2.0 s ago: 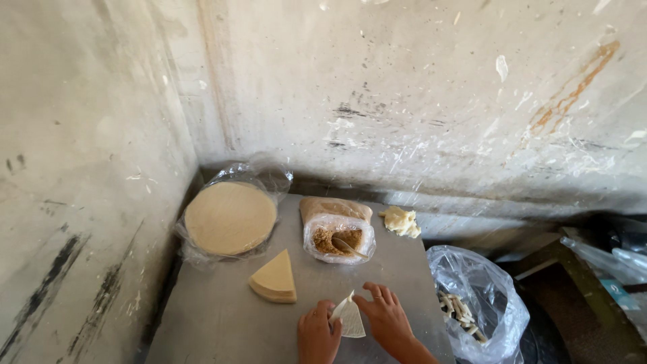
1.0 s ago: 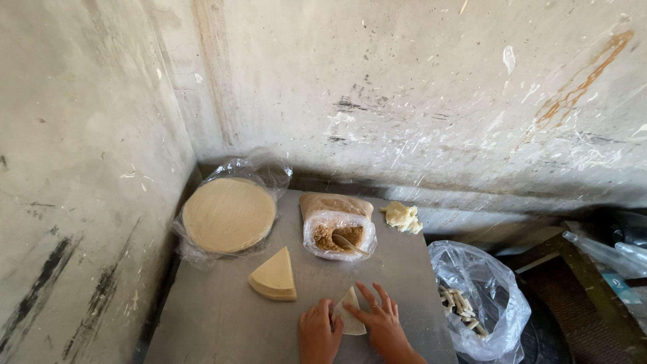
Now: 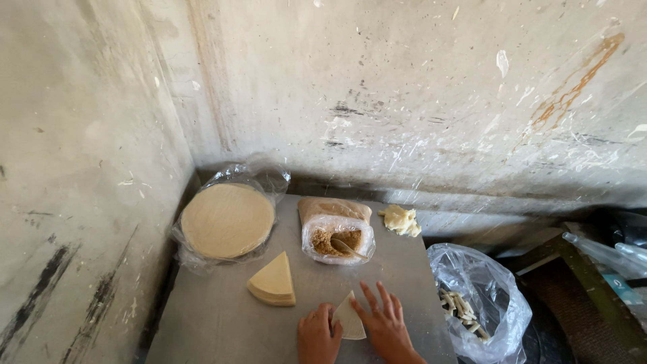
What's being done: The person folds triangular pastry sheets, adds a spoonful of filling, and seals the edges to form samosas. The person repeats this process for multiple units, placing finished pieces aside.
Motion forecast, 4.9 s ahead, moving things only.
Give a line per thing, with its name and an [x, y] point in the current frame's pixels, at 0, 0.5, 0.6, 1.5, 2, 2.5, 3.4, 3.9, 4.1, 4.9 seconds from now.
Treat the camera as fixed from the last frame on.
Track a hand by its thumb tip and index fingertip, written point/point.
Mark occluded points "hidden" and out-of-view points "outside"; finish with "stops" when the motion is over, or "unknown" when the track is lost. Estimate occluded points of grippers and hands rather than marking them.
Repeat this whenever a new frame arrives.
wooden spoon: [345, 248] [345, 248] [345, 248] [345, 248] [345, 248] [345, 248] [349, 246] [360, 303] [359, 321] [365, 326]
right hand: [374, 319]/[354, 297] [384, 309]/[358, 290] [384, 307]/[361, 287] [368, 332]/[351, 313] [374, 332]/[366, 307] [370, 330]/[366, 319] [374, 255]/[369, 251] [389, 313]/[382, 308] [383, 332]/[380, 323] [387, 340]/[385, 332]

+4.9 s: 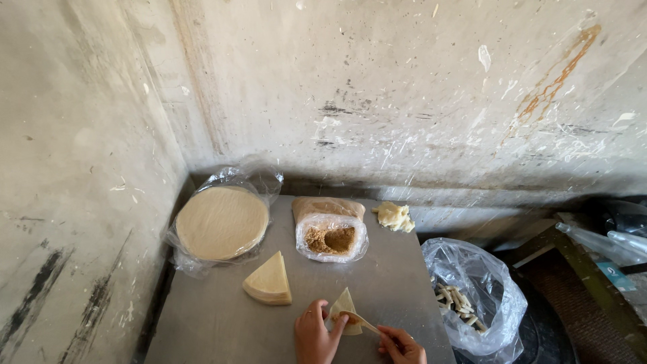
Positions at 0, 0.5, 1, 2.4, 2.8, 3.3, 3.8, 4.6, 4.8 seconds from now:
wooden spoon: [361, 322] [361, 322] [360, 259] [338, 244] stops
triangular pastry wrapper: [345, 310] [344, 311] [346, 313] [343, 304] [346, 307] [344, 302] [345, 302] [352, 288] [367, 285]
left hand: [344, 317]/[326, 302] [342, 319]/[328, 300] [333, 319]/[324, 303] [334, 314]/[332, 309] [338, 318]/[333, 313] [339, 311]/[335, 309] [335, 316]/[335, 304] [289, 292]/[277, 279] [283, 289]/[274, 285]
right hand: [383, 335]/[381, 327] [385, 337]/[383, 330] [385, 275]/[382, 268] [345, 318]/[353, 309] [351, 323]/[356, 318] [349, 317]/[351, 311] [358, 328]/[353, 308] [362, 297]/[359, 274] [379, 295]/[383, 283]

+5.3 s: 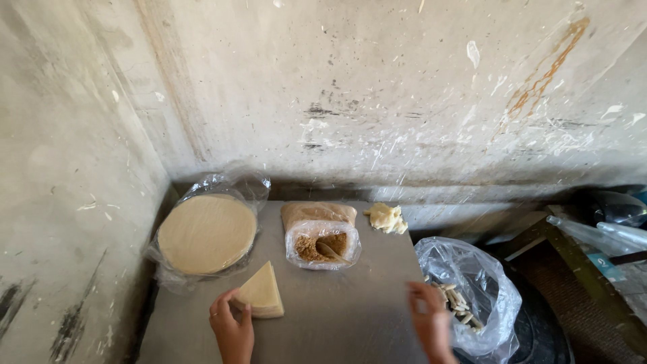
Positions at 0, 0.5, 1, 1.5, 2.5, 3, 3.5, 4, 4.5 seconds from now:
thin pastry sheet: hidden hidden hidden hidden [377, 289] [364, 315] [364, 315] [364, 315] [361, 304]
triangular pastry sheet: hidden [253, 283] [290, 276] [331, 304] [291, 318] [305, 323] [327, 321] [333, 331] [316, 332]
left hand: [249, 302]/[238, 290] [247, 305]/[229, 293] [253, 304]/[234, 296] [313, 315]/[330, 307] [274, 320]/[283, 312] [290, 321]/[298, 315] [320, 329]/[332, 324] [328, 335]/[337, 328] [303, 325]/[314, 321]
right hand: [409, 297]/[410, 288] [253, 300]/[255, 295] [308, 269]/[302, 270] [330, 322]/[329, 317] [385, 304]/[381, 299] [361, 339]/[363, 332] [330, 333]/[334, 322] [343, 332]/[344, 329] [361, 313]/[362, 310]

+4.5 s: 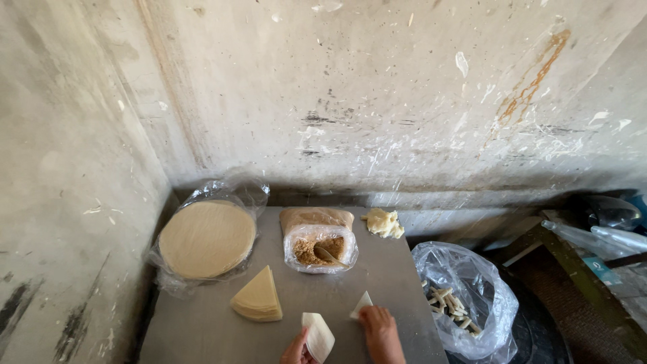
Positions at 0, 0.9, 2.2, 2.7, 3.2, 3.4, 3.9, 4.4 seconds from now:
thin pastry sheet: [363, 307] [390, 304] [390, 304] [386, 302] [354, 323] [350, 320] [346, 325] [345, 329]
triangular pastry sheet: [318, 336] [338, 323] [288, 326] [268, 334] stops
small pastry scrap: hidden hidden hidden hidden hidden hidden [323, 330] [293, 317]
left hand: [305, 328]/[316, 325] [335, 342]/[335, 327] [284, 324]/[276, 319] [281, 338]/[263, 328] [354, 332]/[347, 314] [347, 329]/[347, 324] [326, 327]/[323, 324] [316, 329]/[313, 321]
right hand: [363, 316]/[364, 313] [345, 328]/[341, 330] [359, 326]/[345, 312] [393, 300]/[400, 290] [370, 318]/[363, 314] [365, 317]/[358, 313] [358, 321]/[351, 313] [360, 339]/[348, 325]

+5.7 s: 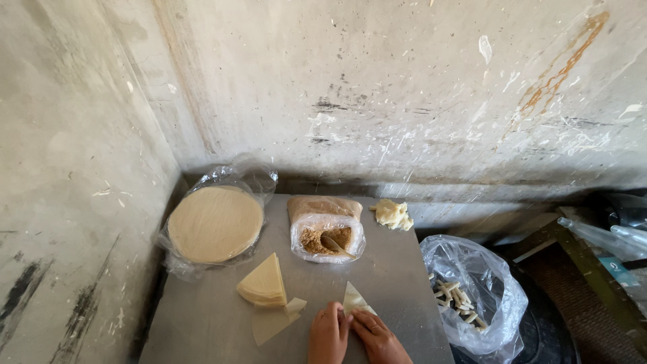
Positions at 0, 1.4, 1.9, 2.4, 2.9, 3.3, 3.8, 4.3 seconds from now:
triangular pastry wrapper: [354, 302] [354, 304] [354, 305] [352, 312] stops
right hand: [361, 335]/[352, 317] [400, 239]/[397, 223] [387, 274]/[380, 268] [368, 295]/[355, 289] [378, 305]/[355, 284] [374, 301]/[346, 284] [377, 311]/[349, 289] [378, 309]/[352, 288]

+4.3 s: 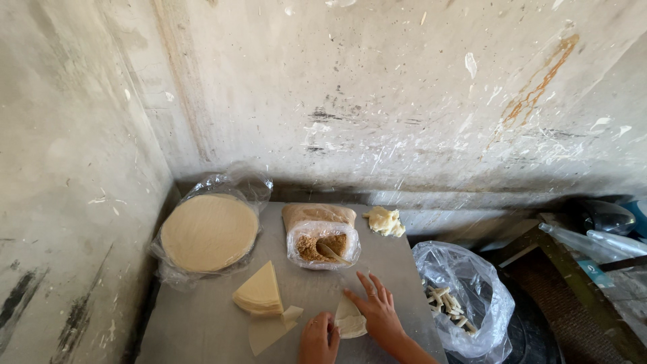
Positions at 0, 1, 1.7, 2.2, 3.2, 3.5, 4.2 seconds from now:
wooden spoon: [330, 252] [329, 253] [334, 253] [357, 297] [364, 322] [363, 323] [329, 253]
right hand: [374, 313]/[348, 292] [344, 263]/[344, 259] [353, 260]/[349, 257] [385, 306]/[380, 305] [393, 336]/[392, 330] [392, 335]/[392, 329] [364, 297]/[365, 281]

